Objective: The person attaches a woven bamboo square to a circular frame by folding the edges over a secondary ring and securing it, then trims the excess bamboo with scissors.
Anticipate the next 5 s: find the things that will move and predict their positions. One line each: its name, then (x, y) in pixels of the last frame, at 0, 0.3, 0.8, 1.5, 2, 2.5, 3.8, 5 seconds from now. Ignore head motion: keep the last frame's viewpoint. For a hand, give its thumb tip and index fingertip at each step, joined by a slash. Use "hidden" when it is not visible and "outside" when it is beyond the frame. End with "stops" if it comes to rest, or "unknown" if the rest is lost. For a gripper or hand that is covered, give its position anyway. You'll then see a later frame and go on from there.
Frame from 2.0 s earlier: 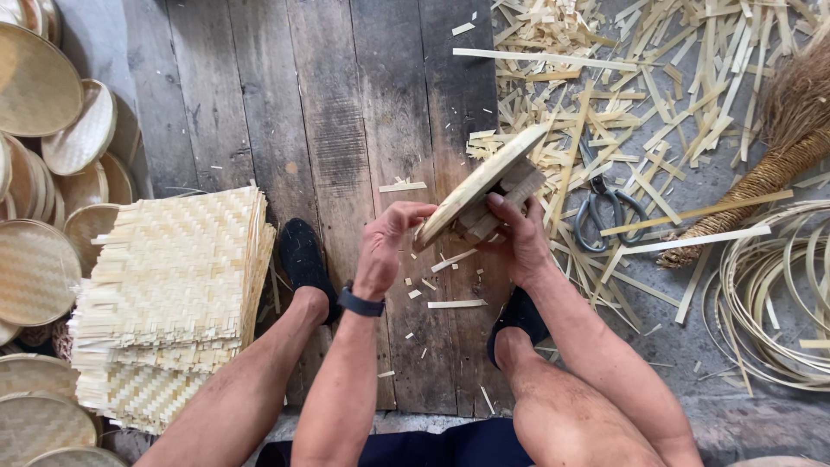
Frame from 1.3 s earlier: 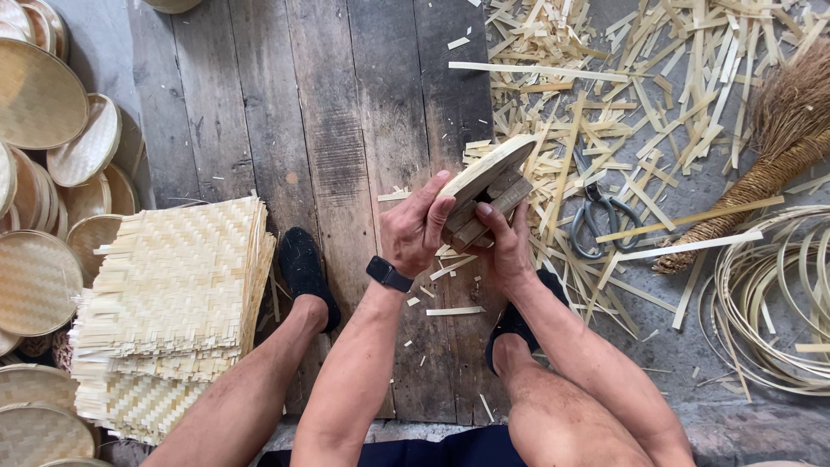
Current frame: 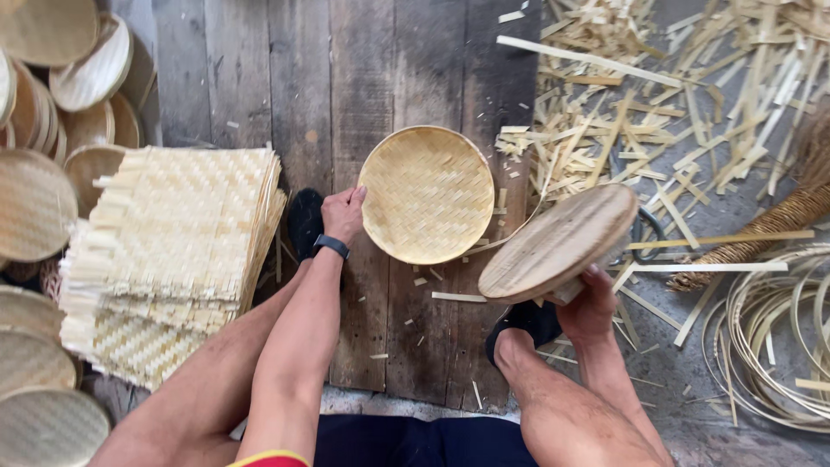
round wooden mold with block handle: (559, 243) (554, 248) (544, 254) (465, 214) (443, 209) (443, 209) hidden hidden
round woven bamboo tray: (427, 195) (426, 199) (420, 165) outside stops
woven bamboo square: (184, 223) (184, 223) (184, 223) (184, 223) (184, 223) (182, 228) (466, 182) (465, 181)
left hand: (362, 187)/(359, 193) (358, 192)/(354, 197) (392, 214)/(396, 216) (405, 192)/(411, 194) (281, 216)/(254, 206) (258, 222)/(237, 224) (419, 265)/(445, 257) (396, 189)/(381, 180)
right hand: (589, 267)/(567, 247) (588, 278)/(564, 257) (576, 280)/(561, 253) (546, 218)/(514, 207) (516, 368)/(482, 350) (556, 458)/(530, 431) (564, 199)/(549, 192) (534, 201)/(545, 189)

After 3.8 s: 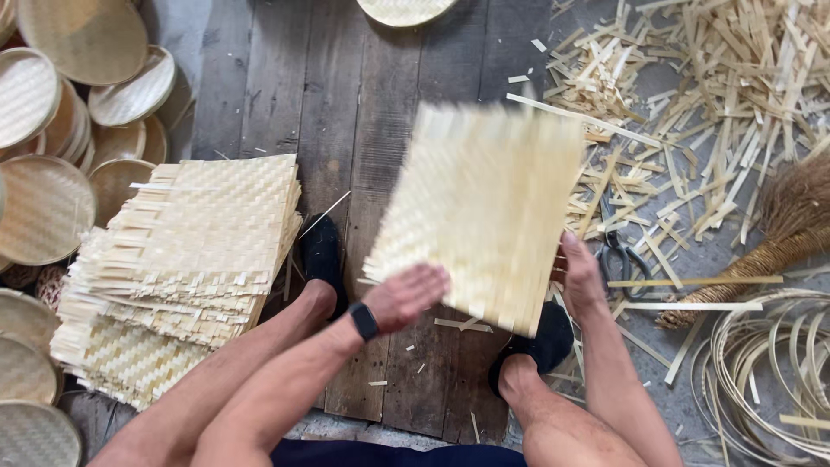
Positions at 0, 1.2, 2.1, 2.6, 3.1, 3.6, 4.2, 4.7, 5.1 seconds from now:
woven bamboo square: (477, 214) (472, 218) (465, 209) (463, 207) (461, 207) (460, 210) (455, 210) (477, 210) (477, 210)
thin bamboo ring: hidden hidden hidden hidden hidden hidden outside (589, 185) (518, 226)
long flat bamboo strip: (805, 422) (805, 422) (805, 422) outside outside outside stops
left hand: (426, 288)/(452, 282) (408, 221)/(393, 212) (453, 298)/(473, 250) (448, 297)/(467, 247) (447, 297)/(467, 247) (445, 298)/(467, 247) (443, 299)/(464, 246) (446, 151)/(475, 162) (406, 170)/(419, 194)
right hand: (560, 237)/(547, 232) (533, 240)/(542, 231) (733, 321)/(749, 320) (753, 417)/(758, 417) outside (775, 289)/(787, 286) (803, 387)/(817, 396) (574, 327)/(594, 295) (647, 179)/(622, 211)

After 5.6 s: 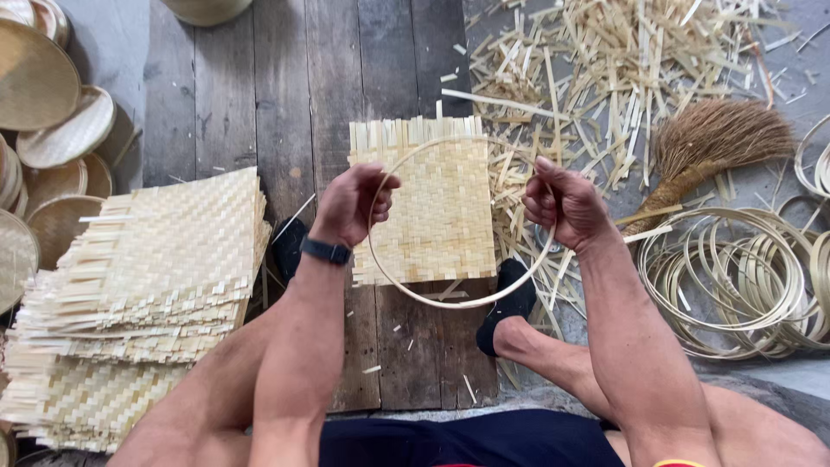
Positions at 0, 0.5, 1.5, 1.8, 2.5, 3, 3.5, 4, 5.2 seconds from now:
woven bamboo square: (423, 202) (423, 202) (423, 202) (423, 202) (423, 202) (423, 202) (423, 202) (423, 202) (429, 184)
thin bamboo ring: (462, 221) (460, 190) (435, 161) (445, 191) (429, 206) (428, 212) (425, 215) (428, 220) (435, 205)
left hand: (376, 166)/(386, 185) (360, 147)/(389, 168) (336, 183)/(356, 202) (348, 184)/(365, 205) (352, 194)/(356, 198) (370, 218)/(363, 212) (368, 218)/(360, 210) (370, 220)/(365, 215) (428, 153)/(427, 143)
right hand: (545, 161)/(541, 194) (564, 150)/(551, 183) (530, 188)/(510, 225) (548, 174)/(514, 196) (493, 189)/(496, 185) (484, 200)/(488, 192) (484, 205)/(489, 202) (484, 208)/(489, 203) (402, 261)/(398, 229)

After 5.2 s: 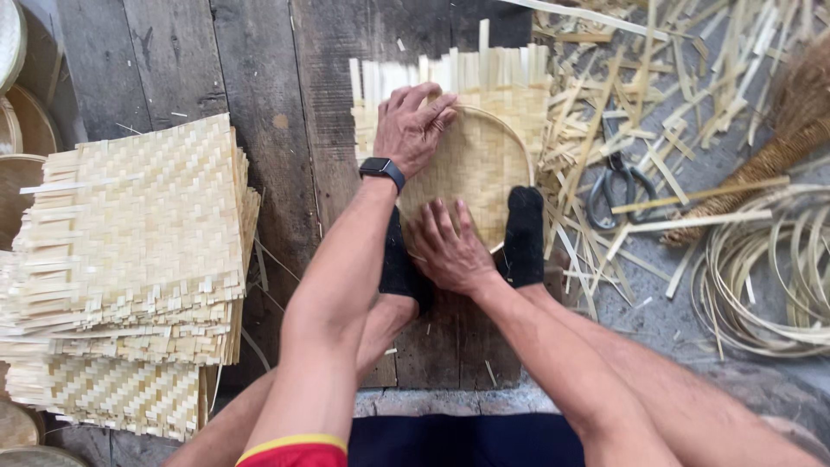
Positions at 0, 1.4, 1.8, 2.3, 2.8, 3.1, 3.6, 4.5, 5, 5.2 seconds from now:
woven bamboo square: (454, 156) (442, 188) (442, 199) (437, 199) (442, 200) (419, 176) (419, 176) (453, 194) (442, 198) (448, 187)
thin bamboo ring: (460, 182) (441, 196) (442, 202) (437, 203) (442, 203) (419, 179) (419, 179) (455, 194) (444, 198) (448, 186)
metal scissors: (617, 179) (617, 179) (617, 179) (617, 179) (617, 179) (617, 179) (617, 179) (617, 179) (590, 195) (586, 196)
left hand: (456, 115)/(455, 96) (448, 104)/(442, 117) (445, 112)/(439, 124) (370, 119)/(369, 114) (381, 130)/(383, 149) (317, 133)/(325, 142) (335, 188)/(331, 189) (377, 170)/(399, 170) (487, 214)/(427, 155) (486, 228)/(460, 148)
right hand: (414, 257)/(410, 220) (487, 117)/(487, 129) (496, 119)/(491, 150) (396, 109)/(407, 116) (407, 121)/(420, 126) (583, 118)/(592, 131) (558, 253)/(556, 240) (568, 190)/(539, 179) (573, 217)/(606, 195) (577, 225)/(602, 206)

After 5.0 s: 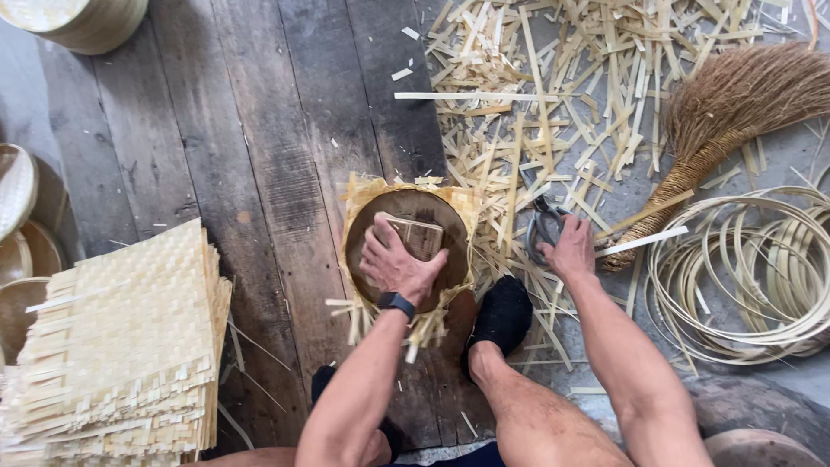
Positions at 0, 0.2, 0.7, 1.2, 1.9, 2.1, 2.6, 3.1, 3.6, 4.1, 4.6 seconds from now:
metal scissors: (547, 223) (549, 224) (558, 268) (554, 217) (507, 229) (496, 225) (501, 220) stops
left hand: (445, 255)/(377, 212) (435, 268)/(387, 202) (441, 265)/(414, 199) (452, 248)/(394, 194) (450, 253)/(412, 201) (449, 258)/(419, 202) (437, 272)/(429, 208) (424, 288)/(442, 225) (456, 254)/(396, 209) (447, 276)/(418, 210) (433, 289)/(434, 218)
right hand: (542, 245)/(568, 220) (552, 252)/(573, 231) (558, 283)/(564, 281) (544, 238)/(564, 242) (506, 239)/(533, 235) (504, 230)/(525, 233) (518, 216)/(530, 221) (513, 226)/(526, 218) (511, 214)/(528, 216) (505, 221)/(533, 220) (507, 231)/(530, 212)

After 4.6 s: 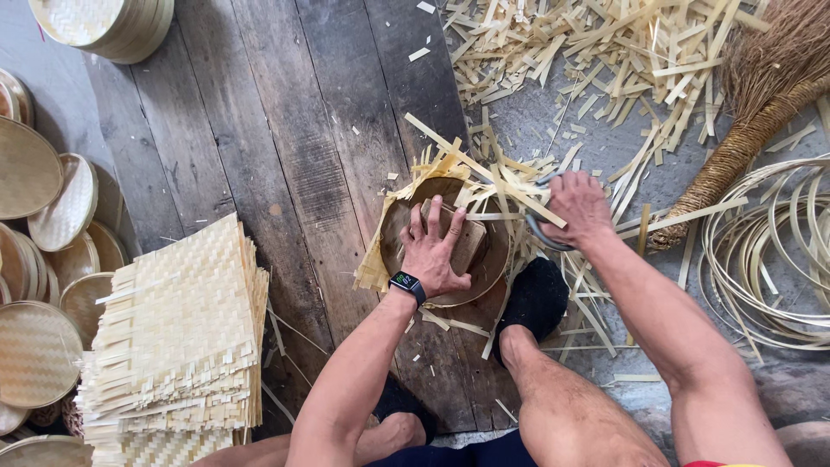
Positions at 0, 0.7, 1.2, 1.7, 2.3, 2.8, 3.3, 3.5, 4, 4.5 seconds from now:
round wooden mold with block handle: (445, 240) (443, 238) (442, 242) (437, 245) (434, 246) stops
thin bamboo ring: (445, 240) (443, 238) (442, 242) (437, 245) (434, 246) stops
metal scissors: (537, 205) (525, 213) (531, 210) (532, 212) (519, 211) (508, 216) (507, 209) (510, 217) (514, 216) (525, 220)
left hand: (465, 280)/(462, 207) (485, 240)/(429, 202) (483, 262)/(447, 207) (465, 281)/(456, 218) (478, 240)/(405, 205) (476, 257)/(425, 205) (475, 257)/(434, 206) (472, 265)/(444, 209) (464, 285)/(460, 222) (454, 294)/(472, 238)
right hand: (545, 216)/(571, 193) (539, 217)/(556, 207) (547, 209)/(560, 209) (543, 201)/(561, 202) (533, 204)/(554, 199) (520, 229)/(541, 200) (523, 215)/(544, 205) (524, 206)/(538, 209) (532, 208)/(543, 211) (543, 201)/(538, 174)

